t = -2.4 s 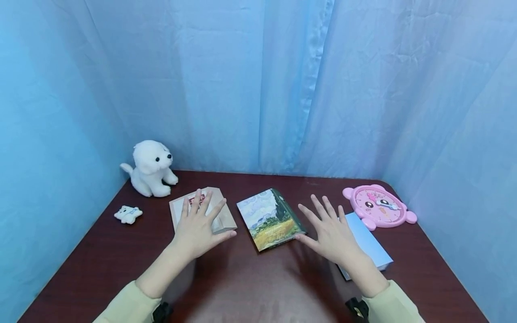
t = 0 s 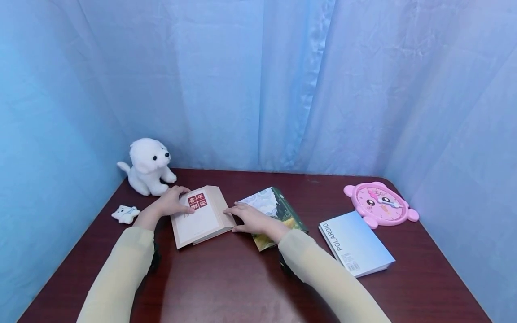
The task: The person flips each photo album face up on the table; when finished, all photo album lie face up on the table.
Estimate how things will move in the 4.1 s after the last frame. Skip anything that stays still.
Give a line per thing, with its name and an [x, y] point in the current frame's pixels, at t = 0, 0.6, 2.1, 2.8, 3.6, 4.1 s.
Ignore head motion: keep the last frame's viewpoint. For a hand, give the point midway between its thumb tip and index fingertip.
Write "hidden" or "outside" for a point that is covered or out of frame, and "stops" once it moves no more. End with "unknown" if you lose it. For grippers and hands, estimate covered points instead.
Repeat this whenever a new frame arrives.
beige photo album with red characters: [202, 215] [201, 218] [204, 223] [202, 215] [204, 204] [208, 204]
left hand: [197, 200] [197, 201] [209, 189] [205, 178] [206, 172] [204, 172]
right hand: [232, 221] [233, 219] [229, 218] [224, 214] [218, 221] [221, 223]

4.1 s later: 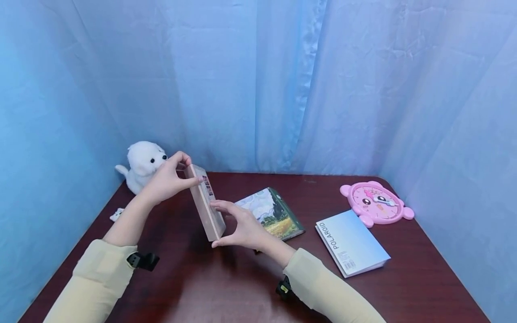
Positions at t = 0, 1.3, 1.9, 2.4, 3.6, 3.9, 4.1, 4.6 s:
beige photo album with red characters: [205, 204] [206, 207] [198, 213] [198, 215] [198, 223] stops
left hand: [201, 173] [191, 185] [187, 189] [186, 192] [193, 206] [194, 200] [201, 195] [226, 189]
right hand: [217, 223] [223, 222] [222, 219] [227, 222] [223, 227] [229, 225] [236, 221] [268, 216]

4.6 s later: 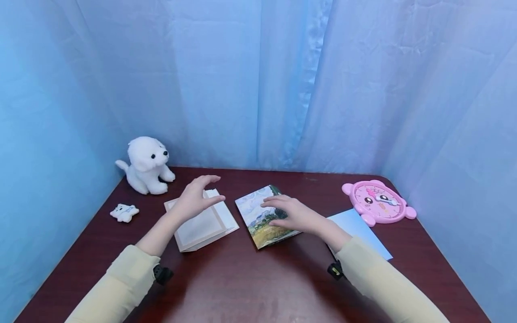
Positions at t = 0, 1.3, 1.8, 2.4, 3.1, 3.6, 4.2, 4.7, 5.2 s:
photo album with landscape painting cover: [269, 216] [269, 216] [270, 217] [271, 217] [275, 215] [282, 214] [285, 205] [285, 199] [285, 198]
left hand: [227, 187] [273, 199] [272, 197] [272, 195] [271, 189] [273, 186] [273, 175] [272, 170] [272, 171]
right hand: [269, 214] [303, 221] [300, 221] [300, 219] [305, 214] [308, 209] [308, 205] [304, 208] [296, 218]

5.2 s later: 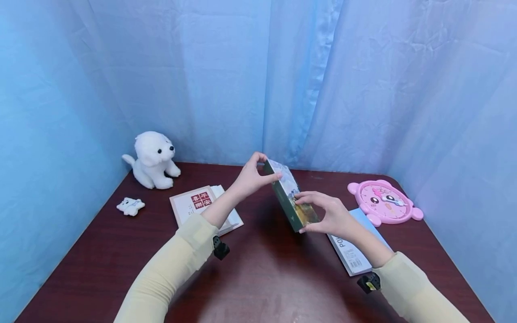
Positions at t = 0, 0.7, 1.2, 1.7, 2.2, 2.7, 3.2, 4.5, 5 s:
photo album with landscape painting cover: [292, 196] [292, 200] [290, 199] [285, 206] [279, 213] [274, 218] stops
left hand: [278, 169] [279, 174] [271, 177] [265, 188] [260, 197] [257, 201] [256, 201] [300, 209] [325, 218]
right hand: [302, 216] [299, 213] [304, 210] [302, 216] [296, 221] [292, 223] [291, 225] [349, 215] [373, 227]

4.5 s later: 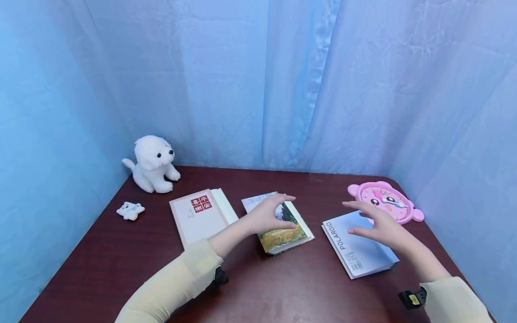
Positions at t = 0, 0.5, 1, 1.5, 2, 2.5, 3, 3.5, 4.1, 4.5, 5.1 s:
blue Polaroid photo album: [359, 244] [359, 244] [359, 244] [359, 244] [358, 246] [354, 249] [353, 249] [354, 243] [356, 233] [350, 230] [347, 227]
left hand: [299, 211] [325, 220] [332, 226] [332, 228] [330, 230] [332, 230] [331, 232] [332, 227] [335, 212] [337, 205] [335, 201]
right hand: [349, 217] [373, 228] [379, 237] [378, 236] [377, 235] [374, 234] [372, 234] [373, 228] [371, 221] [364, 224] [357, 225]

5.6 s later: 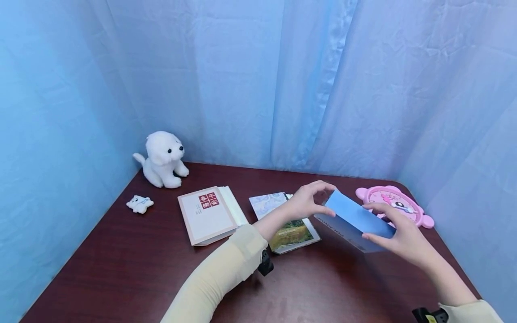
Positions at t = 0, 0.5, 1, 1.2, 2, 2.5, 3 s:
left hand: [340, 203] [335, 200] [329, 197] [328, 197] [329, 200] [328, 213] [327, 216]
right hand: [367, 221] [374, 224] [371, 226] [375, 225] [375, 234] [369, 242] [363, 247]

